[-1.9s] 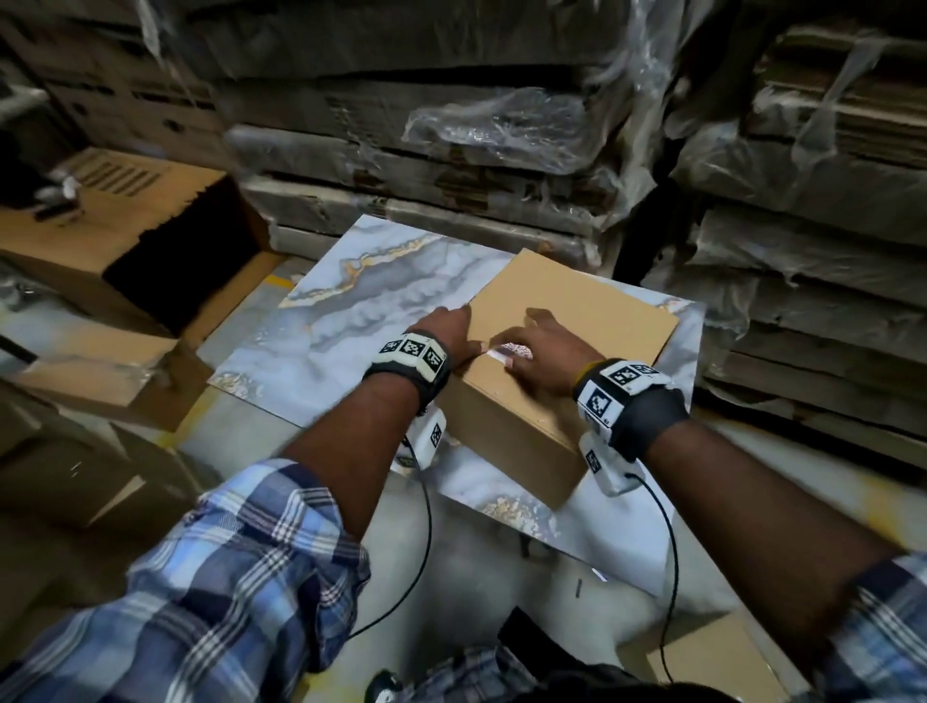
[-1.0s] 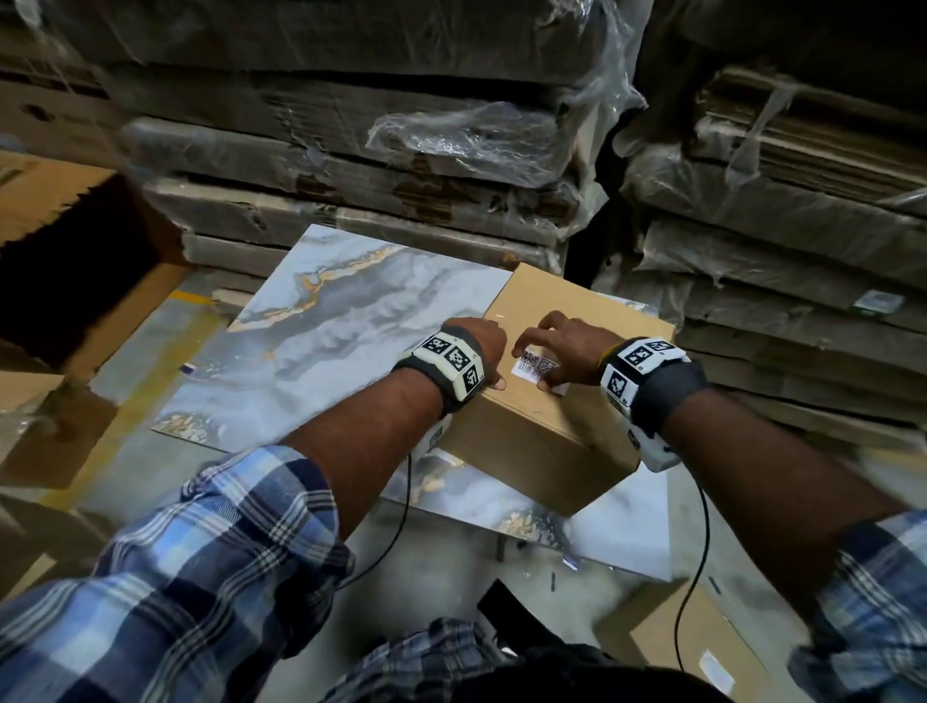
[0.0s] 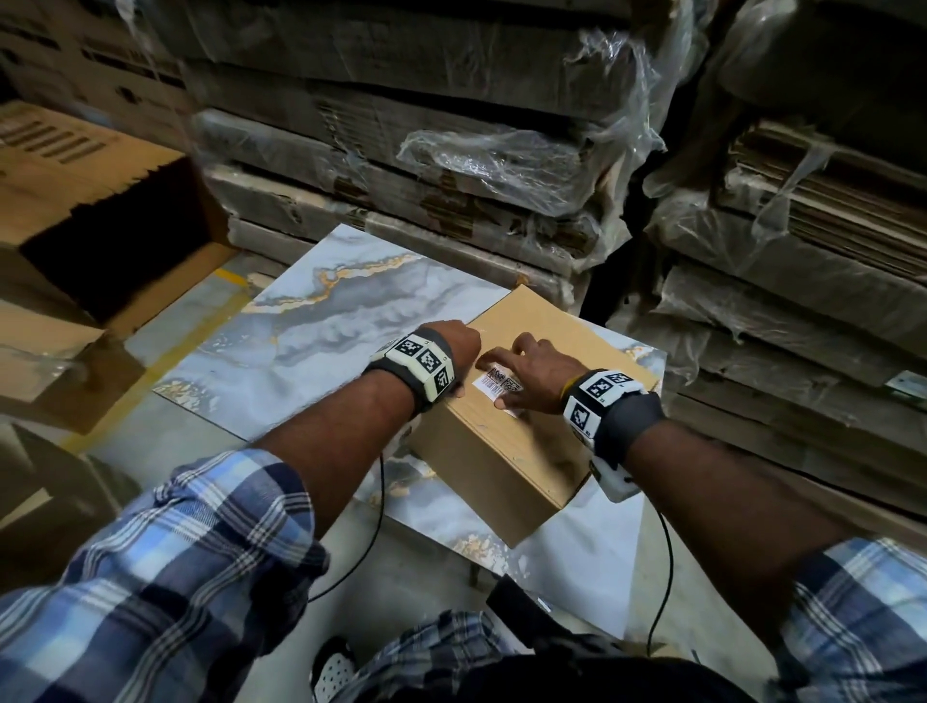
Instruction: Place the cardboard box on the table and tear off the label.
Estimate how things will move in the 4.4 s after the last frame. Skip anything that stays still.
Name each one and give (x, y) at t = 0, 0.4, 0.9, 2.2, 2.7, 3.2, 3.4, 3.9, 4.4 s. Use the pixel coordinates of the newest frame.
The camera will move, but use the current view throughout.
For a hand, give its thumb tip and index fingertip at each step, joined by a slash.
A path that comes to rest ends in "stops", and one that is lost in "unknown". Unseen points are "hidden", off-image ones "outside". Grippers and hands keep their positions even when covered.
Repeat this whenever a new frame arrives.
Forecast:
left hand: (454, 388)/(459, 363) (459, 387)/(465, 352) (459, 380)/(469, 350) (444, 391)/(467, 336) (446, 390)/(470, 328) (447, 388)/(471, 325) (446, 388)/(471, 326) (448, 391)/(471, 327) (449, 393)/(462, 339)
right hand: (495, 402)/(487, 361) (495, 404)/(489, 366) (494, 403)/(480, 367) (485, 393)/(471, 347) (485, 389)/(477, 348) (484, 390)/(484, 346) (484, 390)/(487, 349) (485, 392)/(478, 344) (490, 392)/(478, 349)

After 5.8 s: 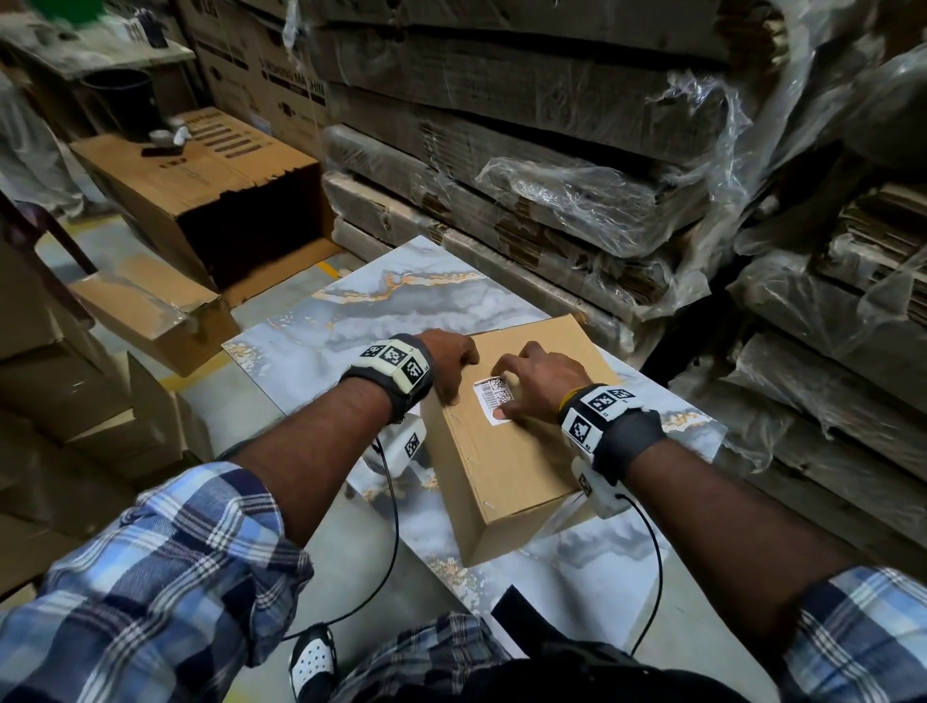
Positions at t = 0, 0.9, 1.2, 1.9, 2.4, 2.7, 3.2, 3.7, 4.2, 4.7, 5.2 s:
white barcode label: (494, 399) (497, 401) (496, 397) (485, 357) (491, 338) (491, 343) (497, 349) stops
left hand: (456, 397)/(473, 353) (479, 372)/(473, 377) (479, 369)/(471, 372) (471, 335)/(463, 341) (461, 391)/(476, 340) (452, 390)/(471, 343) (447, 389)/(471, 347) (450, 389)/(473, 346) (452, 390)/(475, 347) (440, 395)/(468, 344) (442, 398)/(468, 346)
right hand: (497, 412)/(498, 368) (503, 378)/(500, 358) (510, 374)/(508, 366) (514, 371)/(514, 318) (458, 456)/(483, 399) (423, 469)/(456, 407) (430, 480)/(457, 421) (435, 466)/(455, 421) (429, 452)/(464, 402) (414, 434)/(454, 388) (407, 454)/(451, 393)

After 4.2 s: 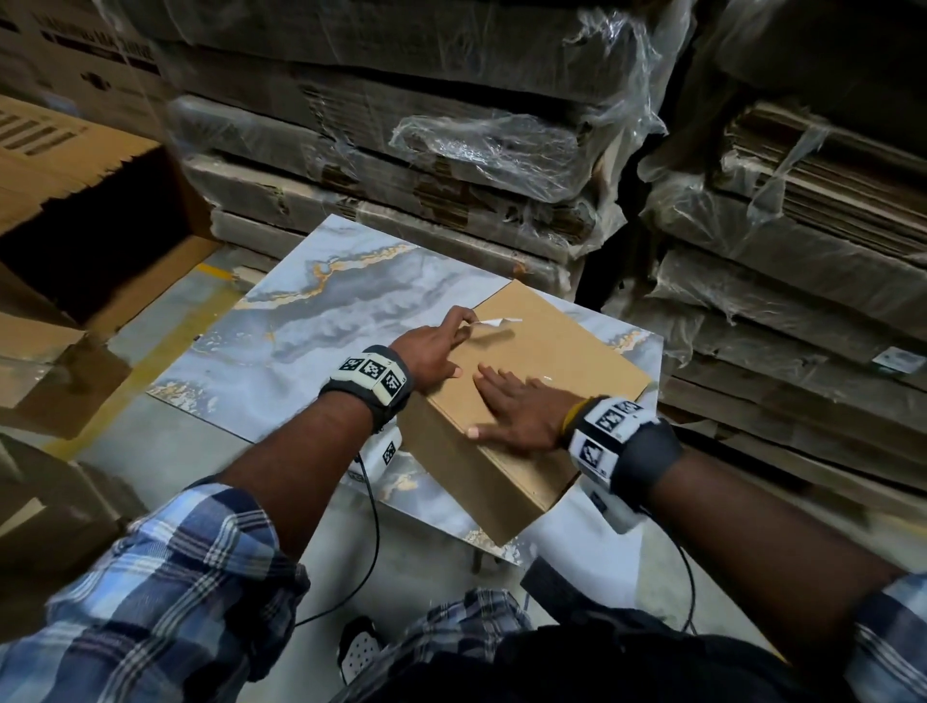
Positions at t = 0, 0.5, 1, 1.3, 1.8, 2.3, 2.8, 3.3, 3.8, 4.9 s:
right hand: (468, 440)/(476, 381) (448, 427)/(461, 370) (448, 448)/(461, 376) (464, 432)/(463, 383) (458, 438)/(468, 374) (476, 483)/(473, 406) (490, 486)/(473, 412) (478, 454)/(470, 390) (458, 443)/(462, 378) (487, 492)/(477, 411)

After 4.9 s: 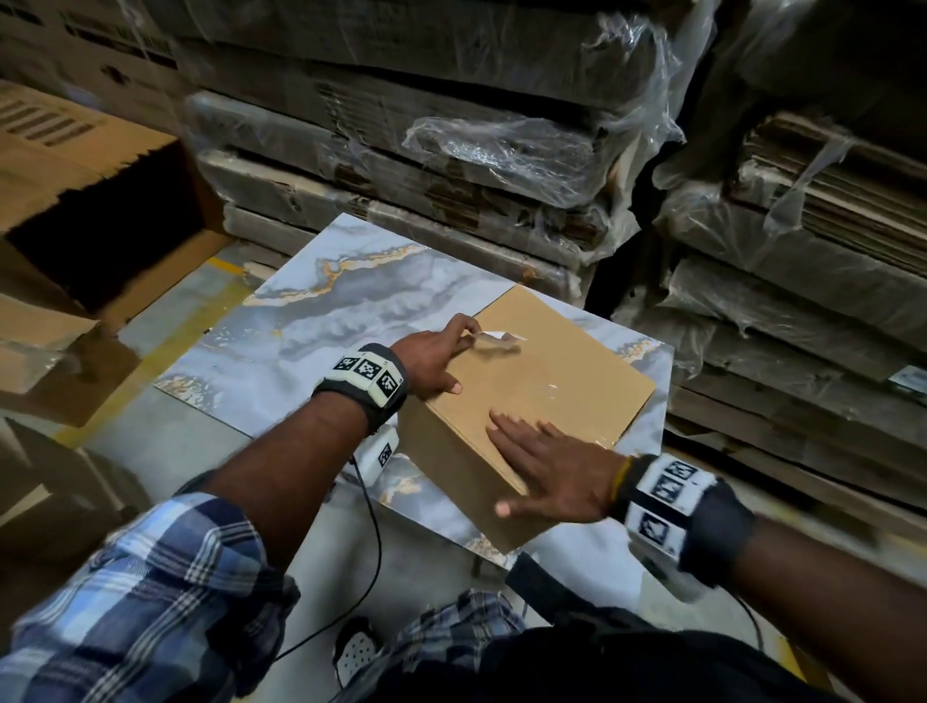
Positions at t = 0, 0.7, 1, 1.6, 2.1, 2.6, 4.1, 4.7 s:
plain brown cardboard box: (520, 406) (520, 406) (520, 406) (520, 406) (520, 406) (520, 406) (525, 412) (364, 499)
white barcode label: (498, 336) (495, 334) (497, 336) (496, 335) (496, 334) (495, 334) (487, 369) (299, 485)
left hand: (457, 389)/(470, 334) (456, 387)/(469, 332) (457, 389)/(471, 334) (457, 387)/(469, 334) (456, 389)/(467, 333) (455, 390)/(465, 334) (476, 374)/(461, 381) (302, 489)/(295, 504)
right hand: (491, 502)/(483, 418) (468, 448)/(474, 380) (509, 482)/(494, 413) (480, 444)/(480, 378) (483, 447)/(482, 377) (489, 466)/(479, 390) (549, 382)/(552, 343) (395, 466)/(394, 411)

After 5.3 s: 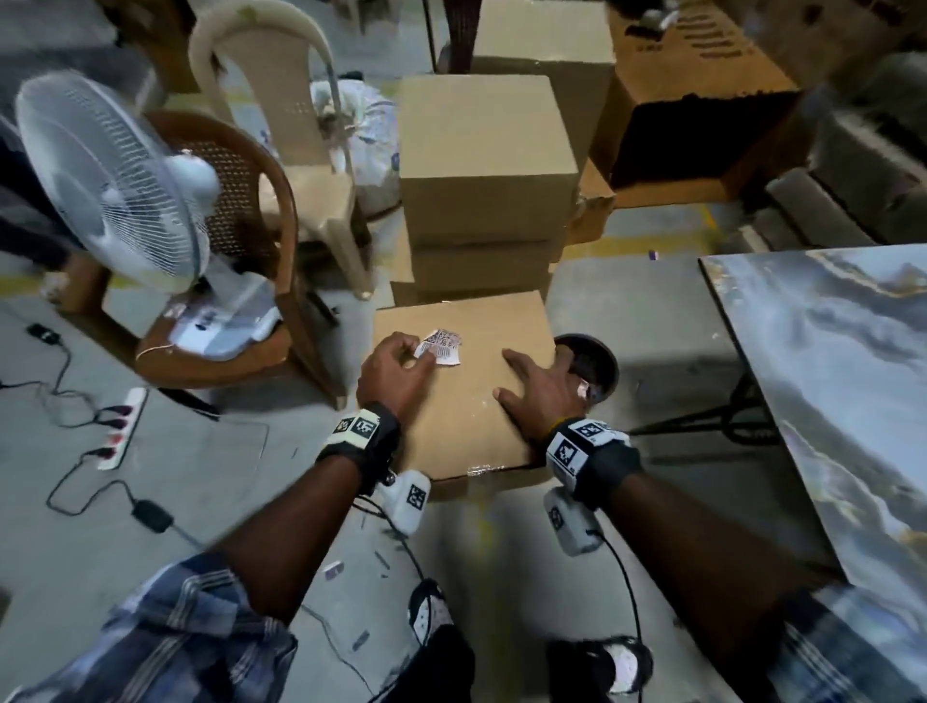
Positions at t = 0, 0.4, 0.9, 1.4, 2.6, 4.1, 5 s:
plain brown cardboard box: (466, 388) (408, 361) (397, 354) (416, 348) (416, 348) (416, 348) hidden
white barcode label: (440, 346) (371, 318) (400, 325) (573, 331) (585, 360) (628, 370) hidden
left hand: (440, 353)/(433, 352) (370, 326)/(365, 331) (396, 334)/(389, 341) (554, 342)/(548, 348) (572, 382)/(571, 375) (648, 447)/(653, 448) outside
right hand: (505, 392)/(515, 354) (439, 373)/(448, 339) (448, 354)/(459, 343) (580, 346)/(581, 350) (589, 379)/(588, 369) (670, 466)/(673, 466) outside

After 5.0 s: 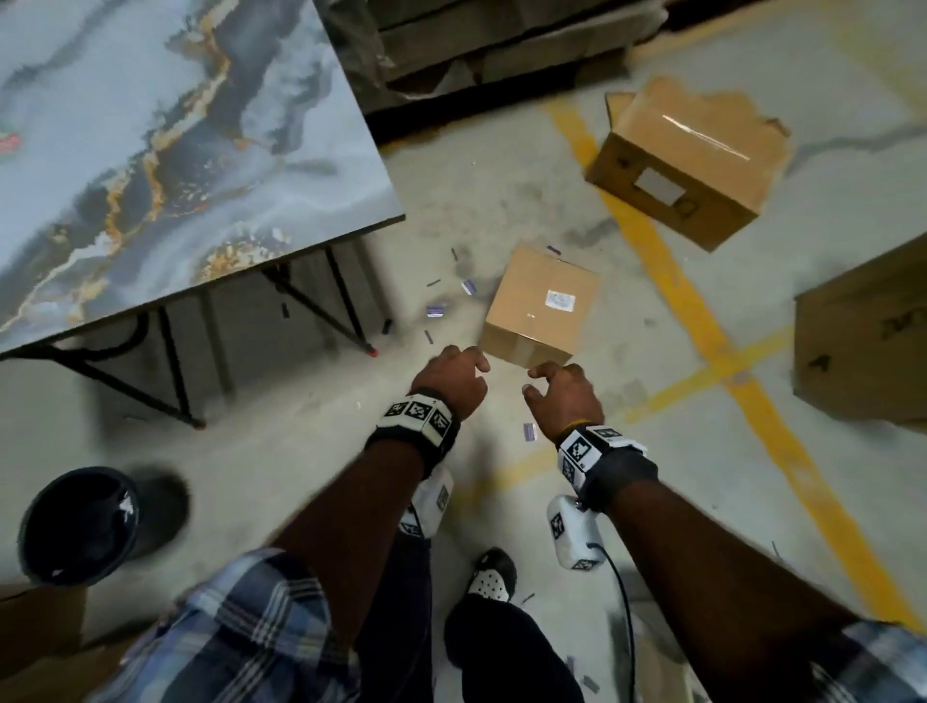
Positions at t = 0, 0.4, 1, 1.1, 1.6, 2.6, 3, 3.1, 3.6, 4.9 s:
taped cardboard box with QR label: (537, 306) (537, 306) (543, 306) (542, 307) (558, 292) (188, 108) outside outside outside outside
left hand: (473, 383)/(480, 372) (523, 294)/(523, 284) (529, 305)/(528, 280) (528, 306)/(527, 284) (547, 288)/(541, 265) (75, 82)/outside outside outside outside outside
right hand: (523, 389)/(527, 378) (553, 300)/(559, 292) (551, 308)/(566, 294) (550, 313)/(564, 296) (570, 291)/(589, 278) (187, 88)/outside outside outside outside outside

